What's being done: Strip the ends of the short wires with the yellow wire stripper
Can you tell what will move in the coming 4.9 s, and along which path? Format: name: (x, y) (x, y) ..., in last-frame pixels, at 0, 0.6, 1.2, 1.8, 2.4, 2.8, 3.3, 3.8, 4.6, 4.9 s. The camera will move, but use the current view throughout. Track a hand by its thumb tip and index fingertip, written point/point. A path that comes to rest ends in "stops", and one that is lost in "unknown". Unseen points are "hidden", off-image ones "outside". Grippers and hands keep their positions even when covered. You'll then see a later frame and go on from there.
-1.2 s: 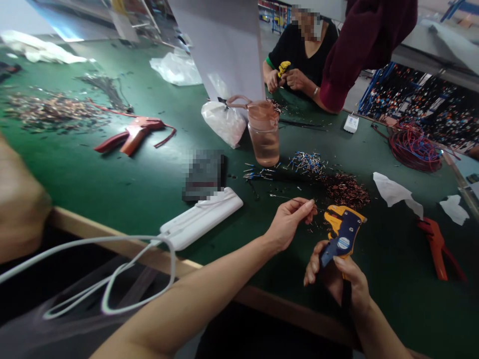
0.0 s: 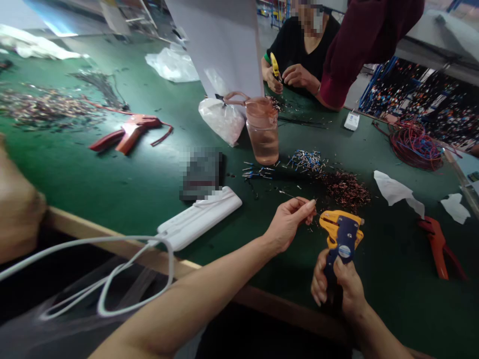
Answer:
yellow and navy wire stripper: (345, 242) (348, 233) (350, 231) (346, 233) (346, 237) (351, 236) (346, 231) (340, 233) (343, 236) (346, 227)
short black wire with metal tip: (298, 198) (290, 196) (297, 205) (301, 207) (306, 215) (306, 216) (292, 196) (302, 201) (300, 198) (293, 195)
left hand: (319, 203)/(312, 210) (314, 198)/(309, 203) (321, 212)/(318, 220) (326, 215)/(321, 222) (331, 224)/(326, 232) (331, 224)/(326, 231) (315, 199)/(311, 206) (321, 204)/(315, 213) (318, 200)/(314, 210) (314, 196)/(310, 204)
right hand: (334, 257)/(321, 267) (332, 246)/(322, 238) (332, 241)/(324, 235) (325, 246)/(319, 238) (324, 244)/(316, 254) (334, 243)/(329, 260) (337, 249)/(319, 245) (334, 253)/(314, 252) (331, 250)/(324, 261) (338, 243)/(323, 241)

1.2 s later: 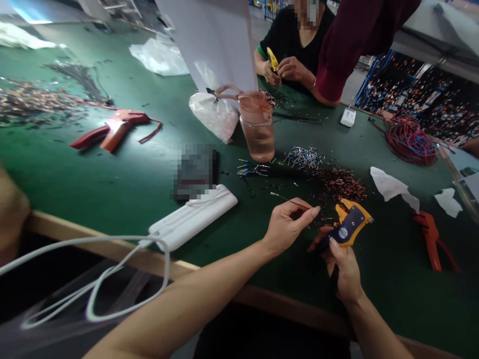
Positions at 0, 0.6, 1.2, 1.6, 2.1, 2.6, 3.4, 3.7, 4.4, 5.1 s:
yellow and navy wire stripper: (347, 226) (343, 228) (343, 233) (348, 232) (343, 227) (337, 229) (340, 232) (343, 223) stops
short black wire with metal tip: (294, 202) (298, 204) (303, 212) (303, 213) (289, 193) (299, 197) (297, 195) (289, 192) (298, 202) (306, 214)
left hand: (318, 209)/(315, 217) (323, 212)/(318, 219) (328, 220)/(323, 229) (328, 220)/(323, 227) (312, 195)/(308, 203) (318, 200)/(312, 210) (315, 197)/(311, 206) (311, 193)/(307, 201) (321, 206)/(316, 214) (327, 220)/(326, 230)
right hand: (330, 237)/(322, 231) (322, 242)/(317, 235) (322, 241)/(314, 251) (331, 239)/(326, 256) (334, 244)/(316, 241) (331, 249)/(311, 248) (328, 246)/(322, 257) (335, 238)/(320, 237) (326, 239)/(320, 233) (322, 235)/(318, 252)

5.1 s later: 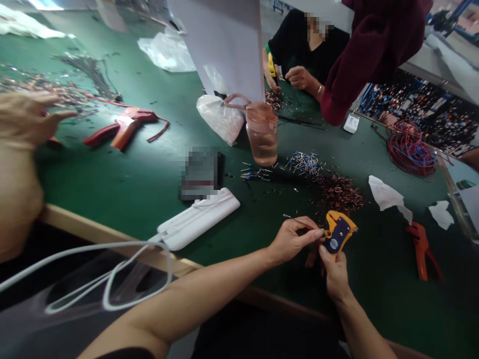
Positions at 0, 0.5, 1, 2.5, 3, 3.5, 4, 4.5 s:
yellow and navy wire stripper: (337, 236) (351, 230) (342, 229) (325, 228) (345, 233) (389, 239) (371, 243) (382, 241)
short black wire with metal tip: (304, 223) (290, 205) (286, 197) (297, 207) (293, 203) (293, 199) (294, 204) (290, 201)
left hand: (324, 231)/(321, 239) (310, 205)/(307, 215) (309, 198)/(300, 201) (311, 211)/(309, 214) (312, 208)/(307, 210) (315, 201)/(309, 207) (312, 209)/(308, 215) (308, 205)/(304, 211)
right hand: (318, 244)/(313, 258) (339, 238)/(331, 236) (330, 236)/(322, 234) (314, 240)/(304, 241) (326, 258)/(319, 232) (365, 249)/(360, 233) (351, 250)/(345, 232) (355, 251)/(350, 229)

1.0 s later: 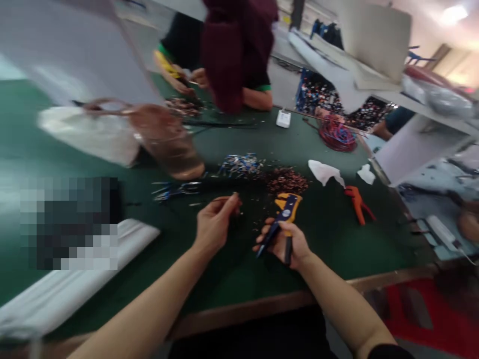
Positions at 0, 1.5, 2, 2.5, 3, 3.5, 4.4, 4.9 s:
yellow and navy wire stripper: (287, 210) (273, 216) (286, 211) (322, 202) (315, 212) (322, 207) (280, 229) (264, 237)
short black wire with metal tip: (216, 200) (229, 205) (226, 204) (226, 200) (230, 204) (224, 202) (207, 196) (198, 195)
left hand: (244, 193)/(238, 200) (248, 204)/(246, 208) (250, 202)/(247, 206) (250, 194)/(248, 202) (251, 202)/(250, 210) (246, 200)/(245, 208) (231, 192)/(230, 197) (223, 188)/(224, 193)
right hand: (277, 221)/(269, 222) (267, 232)/(252, 237) (269, 239)/(263, 221) (306, 218)/(302, 207) (300, 225)/(294, 213) (304, 225)/(297, 209) (286, 232)/(284, 215) (270, 240)/(268, 221)

